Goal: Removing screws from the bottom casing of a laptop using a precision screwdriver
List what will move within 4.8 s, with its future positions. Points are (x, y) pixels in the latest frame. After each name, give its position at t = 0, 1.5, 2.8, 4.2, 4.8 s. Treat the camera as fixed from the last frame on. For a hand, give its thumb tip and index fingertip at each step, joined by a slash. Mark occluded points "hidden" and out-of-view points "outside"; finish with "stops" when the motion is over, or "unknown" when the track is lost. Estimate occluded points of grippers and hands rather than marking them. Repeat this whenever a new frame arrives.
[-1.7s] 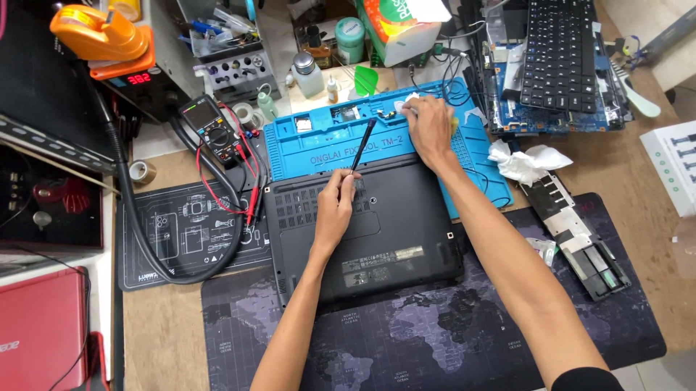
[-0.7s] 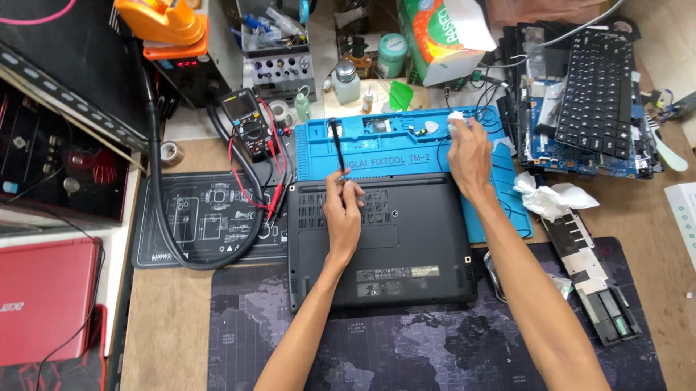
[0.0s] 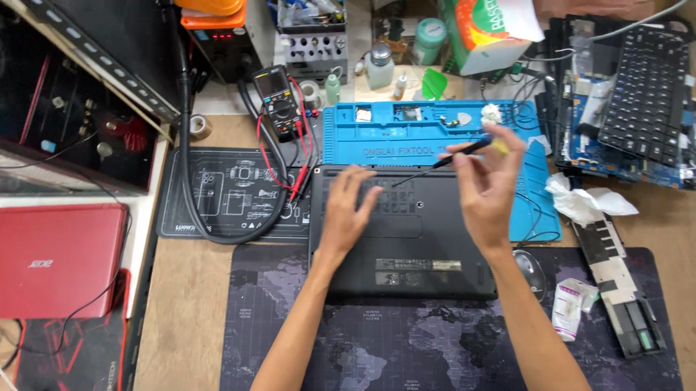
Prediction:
black precision screwdriver: (444, 162) (304, 142) stops
left hand: (379, 187)/(375, 170) (293, 195)/(295, 182) (299, 196)/(307, 187) stops
right hand: (457, 156)/(483, 126) (297, 136)/(305, 115) (293, 131)/(294, 119) (300, 133)/(296, 117) (299, 131)/(298, 119)

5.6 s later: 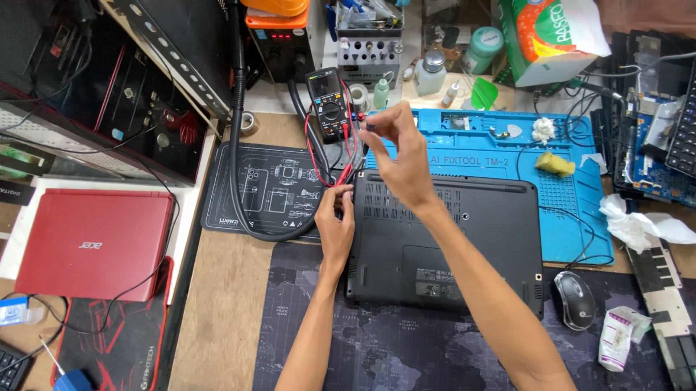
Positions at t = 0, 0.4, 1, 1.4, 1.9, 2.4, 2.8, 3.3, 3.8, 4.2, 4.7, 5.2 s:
black precision screwdriver: (364, 143) (360, 142) (365, 139) (372, 140) (366, 142) (365, 143) (367, 144) (365, 141) (402, 158) (482, 183) stops
left hand: (345, 194)/(352, 187) (345, 194)/(351, 187) (346, 194)/(352, 188) (347, 194)/(352, 187) (346, 193)/(352, 187) (346, 193)/(352, 187) (346, 194)/(351, 187) (345, 193)/(350, 187) (352, 194)/(357, 189) (357, 193)/(363, 183) (395, 146)/(384, 153) (393, 121)/(383, 124)
right hand: (362, 136)/(370, 122) (353, 138)/(357, 121) (364, 130)/(364, 115) (363, 135)/(374, 121) (357, 136)/(361, 123) (358, 136)/(359, 123) (365, 138)/(373, 125) (358, 141)/(368, 120) (417, 149)/(445, 128) (505, 166)/(530, 154) (495, 171)/(517, 156) (494, 170)/(515, 153)

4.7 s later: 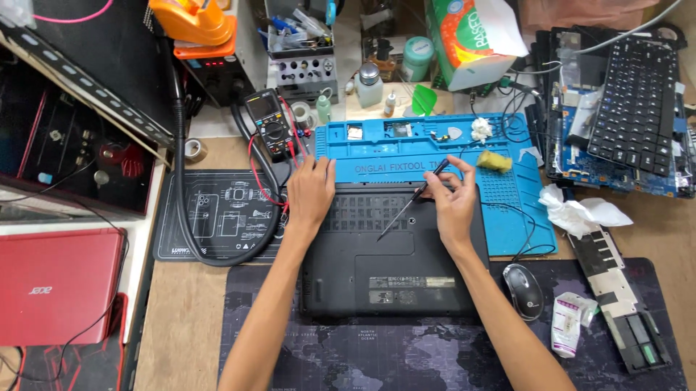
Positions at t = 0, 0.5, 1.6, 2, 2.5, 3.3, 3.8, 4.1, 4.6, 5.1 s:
black precision screwdriver: (420, 191) (421, 190) (425, 200) (430, 205) (431, 206) (434, 205) (432, 204) (431, 205) (456, 200) (444, 221)
left hand: (336, 161)/(327, 168) (339, 135)/(332, 138) (360, 232)/(354, 204) (351, 248)/(334, 219) (353, 255)/(352, 240) (330, 237)/(329, 251) (325, 243)/(315, 262) (259, 226)/(240, 211) (377, 248)/(376, 222) (382, 250)/(382, 223)
right hand: (433, 175)/(452, 159) (432, 175)/(450, 157) (440, 185)/(463, 168) (447, 188)/(470, 173) (451, 188)/(474, 172) (453, 189)/(475, 174) (451, 189)/(474, 173) (450, 189)/(472, 173) (482, 190)/(518, 179) (451, 216)/(478, 205)

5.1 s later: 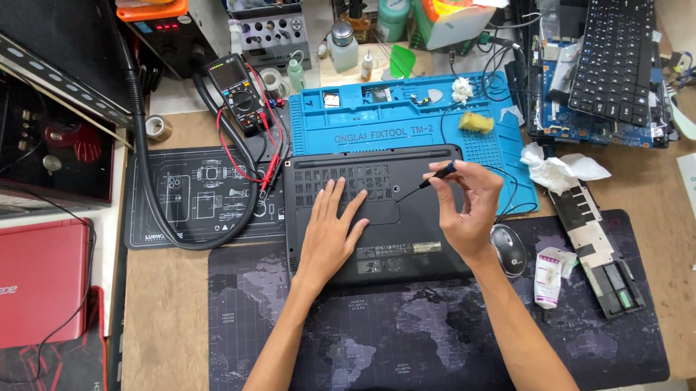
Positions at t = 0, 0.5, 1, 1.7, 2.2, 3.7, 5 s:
black precision screwdriver: (427, 182) (419, 185) (421, 183) (414, 178) (417, 173) (407, 179) (409, 184)
left hand: (366, 219)/(365, 192) (365, 219)/(365, 192) (400, 203)/(400, 196) stops
right hand: (435, 177)/(461, 162) (418, 183)/(440, 170) (421, 169)/(435, 165) (416, 172)/(418, 165) (409, 182)/(422, 167) (417, 179)/(425, 167) (415, 183)/(430, 172)

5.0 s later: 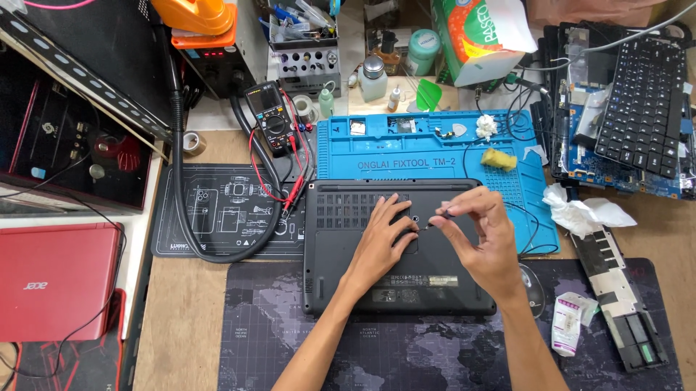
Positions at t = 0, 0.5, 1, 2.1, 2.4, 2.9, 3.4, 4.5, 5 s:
black precision screwdriver: (434, 220) (434, 213) (462, 199) (438, 208) stops
left hand: (416, 234)/(416, 230) (417, 234)/(415, 230) (411, 225)/(409, 226) (346, 144)/(346, 143) (343, 145)/(343, 143) (336, 141)/(340, 134) (348, 139)/(341, 131) (345, 145)/(346, 144) (340, 124)/(341, 128)
right hand: (439, 220)/(455, 211) (442, 216)/(456, 193) (485, 188)/(518, 170) (445, 182)/(452, 161) stops

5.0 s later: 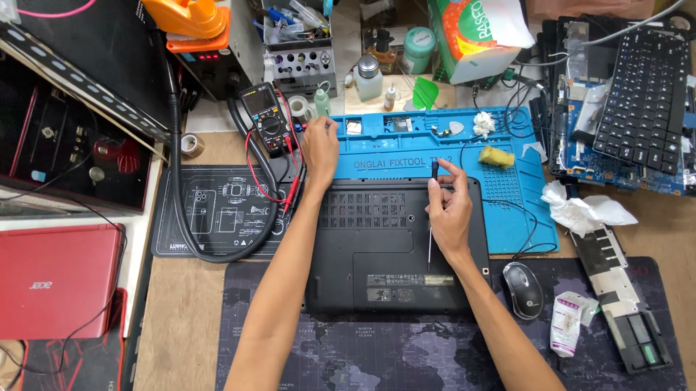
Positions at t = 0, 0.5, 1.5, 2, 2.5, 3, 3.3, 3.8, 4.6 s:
black precision screwdriver: (432, 209) (433, 207) (433, 213) (433, 210) (432, 192) (321, 225) (311, 228) (287, 228) (289, 224)
left hand: (334, 125)/(336, 129) (329, 140)/(336, 134) (326, 142)/(336, 121) (326, 142)/(338, 129) (296, 204)/(303, 207) (289, 222)/(298, 218) (296, 227)/(303, 223) (309, 238)/(305, 233) (312, 238)/(305, 223)
right hand: (436, 184)/(442, 163) (436, 184)/(442, 162) (437, 186)/(444, 164) (438, 183)/(446, 163) (452, 176)/(476, 163) (333, 221)/(347, 206) (322, 225)/(331, 211) (284, 229)/(286, 221) (280, 230)/(290, 218)

